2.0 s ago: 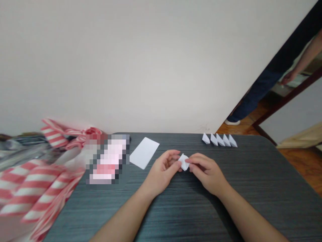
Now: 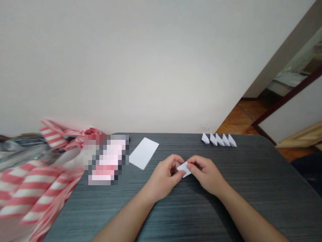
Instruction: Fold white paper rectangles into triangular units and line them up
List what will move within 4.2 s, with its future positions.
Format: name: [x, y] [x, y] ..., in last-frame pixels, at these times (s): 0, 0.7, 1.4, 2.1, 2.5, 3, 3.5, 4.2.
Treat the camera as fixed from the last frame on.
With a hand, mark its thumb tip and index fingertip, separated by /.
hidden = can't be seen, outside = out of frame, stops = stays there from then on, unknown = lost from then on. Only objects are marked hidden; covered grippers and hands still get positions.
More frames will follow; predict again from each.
left hand: [185, 173]/[185, 165] [186, 171]/[184, 164] [185, 169]/[183, 162] [182, 163]/[182, 170] [185, 166]/[185, 171] [185, 166]/[184, 174] [185, 165]/[184, 173] [182, 162]/[183, 172]
right hand: [188, 165]/[187, 169] [188, 166]/[191, 175] [189, 166]/[192, 176] [190, 165]/[193, 175] [187, 169]/[192, 179] [186, 171]/[192, 181] [188, 169]/[191, 179] [189, 165]/[191, 173]

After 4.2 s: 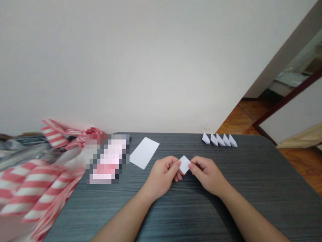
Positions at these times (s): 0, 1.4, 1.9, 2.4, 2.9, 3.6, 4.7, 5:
left hand: [182, 162]/[183, 171] [183, 163]/[183, 173] [184, 165]/[187, 174] [186, 169]/[186, 175] [185, 167]/[184, 175] [185, 167]/[183, 177] stops
right hand: [189, 165]/[190, 172] [186, 174]/[185, 171] [189, 166]/[189, 171] [189, 166]/[189, 170] [187, 167]/[188, 170] stops

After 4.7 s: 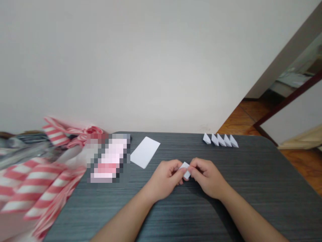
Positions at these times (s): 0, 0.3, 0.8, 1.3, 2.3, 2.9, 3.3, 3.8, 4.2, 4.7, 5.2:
left hand: [188, 170]/[188, 178] [186, 169]/[186, 179] [187, 169]/[187, 179] [187, 167]/[187, 176] [184, 164]/[185, 174] [187, 169]/[187, 181] [184, 165]/[184, 176] [185, 164]/[186, 173] [186, 165]/[186, 175] [182, 162]/[183, 172] [185, 166]/[185, 177]
right hand: [188, 168]/[190, 177] [188, 169]/[189, 177] [189, 168]/[192, 178] [190, 167]/[194, 178] [192, 165]/[195, 174] [188, 169]/[193, 177] [191, 167]/[194, 175] [191, 166]/[194, 176] [189, 169]/[192, 177] [193, 164]/[194, 174] [192, 168]/[190, 168]

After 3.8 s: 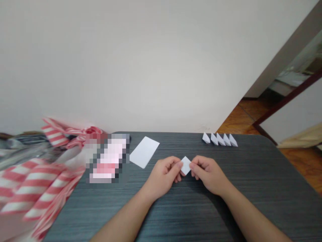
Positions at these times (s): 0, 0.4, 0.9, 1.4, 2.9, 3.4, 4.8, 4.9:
left hand: [184, 163]/[185, 172] [185, 164]/[185, 174] [181, 161]/[182, 171] [184, 165]/[184, 176] [183, 161]/[182, 170] [186, 164]/[184, 174] [186, 167]/[187, 180] [186, 167]/[187, 179]
right hand: [190, 165]/[193, 175] [188, 168]/[191, 176] [192, 163]/[193, 173] [191, 167]/[189, 167] [188, 173]/[184, 170] [187, 172]/[185, 174] [187, 167]/[186, 165] [187, 167]/[186, 168]

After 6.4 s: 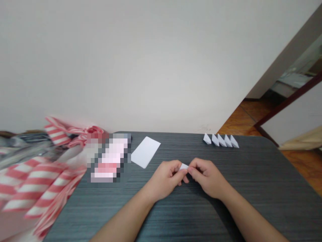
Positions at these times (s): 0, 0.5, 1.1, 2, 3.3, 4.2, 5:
folded white paper: [184, 167] [182, 169] [186, 166] [188, 162] [185, 166] [184, 170] [185, 169]
left hand: [188, 170]/[187, 181] [187, 171]/[186, 183] [187, 168]/[186, 178] [185, 165]/[183, 172] [188, 167]/[187, 174] [186, 166]/[184, 174] [185, 165]/[183, 173]
right hand: [189, 169]/[192, 177] [188, 169]/[191, 177] [191, 166]/[195, 175] [194, 163]/[196, 171] [190, 167]/[194, 175] [188, 170]/[191, 180] [190, 170]/[191, 178]

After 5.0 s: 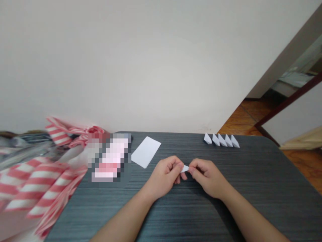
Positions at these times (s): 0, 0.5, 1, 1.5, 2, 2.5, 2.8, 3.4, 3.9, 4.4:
left hand: [185, 164]/[183, 172] [185, 164]/[184, 174] [187, 166]/[187, 167] [189, 175]/[187, 174] [188, 173]/[186, 172] [188, 168]/[188, 169] [187, 165]/[189, 165] [187, 165]/[186, 159] [186, 167]/[185, 160] [187, 169]/[187, 178]
right hand: [190, 169]/[191, 177] [190, 170]/[191, 178] [193, 167]/[197, 174] [191, 166]/[192, 173] [188, 169]/[188, 169] [191, 167]/[186, 164] [192, 165]/[185, 164] [191, 167]/[184, 169] [189, 168]/[192, 175] [188, 167]/[191, 175]

